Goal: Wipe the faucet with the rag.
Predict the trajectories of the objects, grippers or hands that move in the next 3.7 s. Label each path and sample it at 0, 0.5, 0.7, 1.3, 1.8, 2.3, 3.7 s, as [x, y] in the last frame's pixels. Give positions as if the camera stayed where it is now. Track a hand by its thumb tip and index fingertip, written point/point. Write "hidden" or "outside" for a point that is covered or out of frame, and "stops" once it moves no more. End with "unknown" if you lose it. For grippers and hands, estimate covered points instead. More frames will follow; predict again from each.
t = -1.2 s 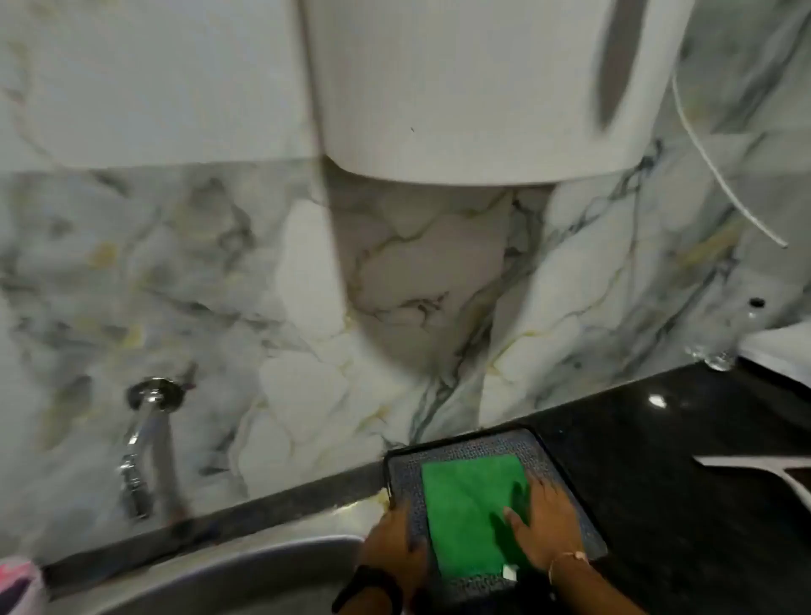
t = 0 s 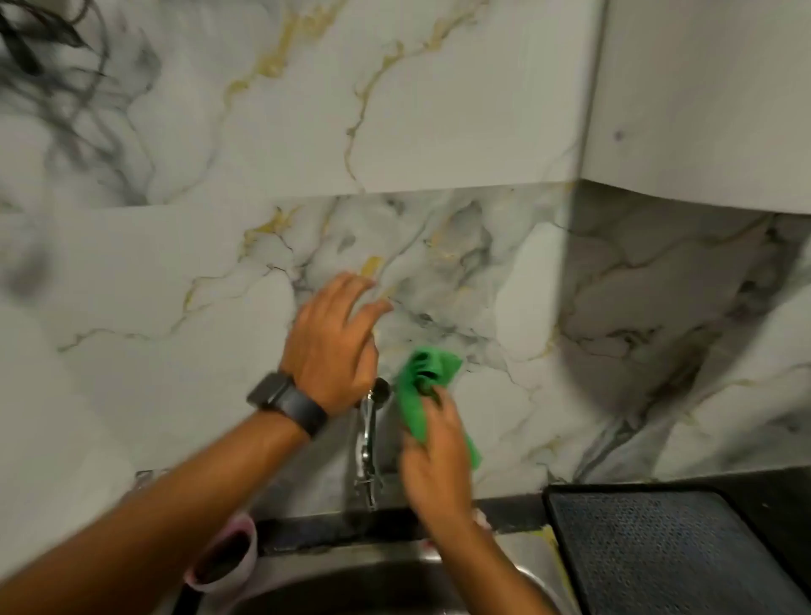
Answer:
green cloth rag: [431, 396] [398, 414] [386, 421] [352, 439] [385, 431] [348, 426] [336, 460]
left hand: [364, 339]/[380, 306] [322, 254]/[346, 207] stops

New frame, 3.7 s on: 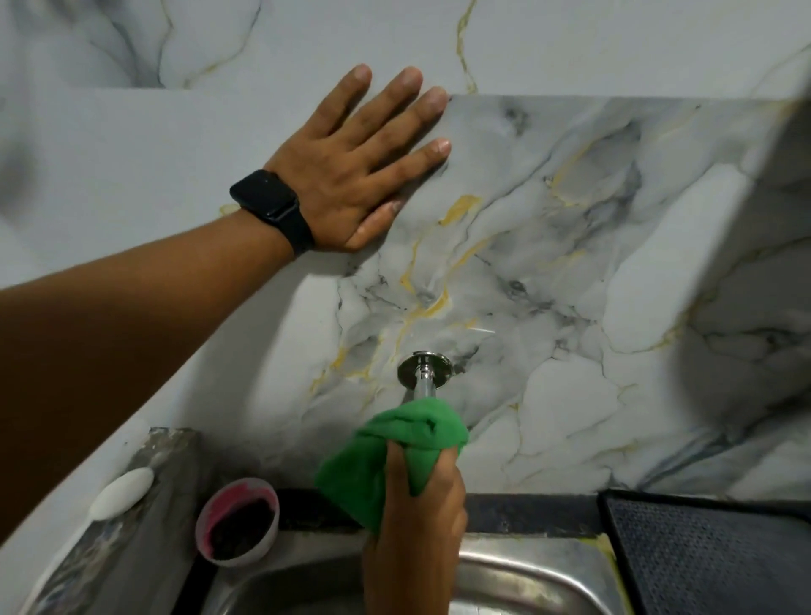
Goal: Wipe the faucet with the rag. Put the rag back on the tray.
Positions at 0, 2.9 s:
green cloth rag: [393, 457] outside
left hand: [403, 188]/[449, 121] outside
right hand: [347, 558]/[380, 459] outside

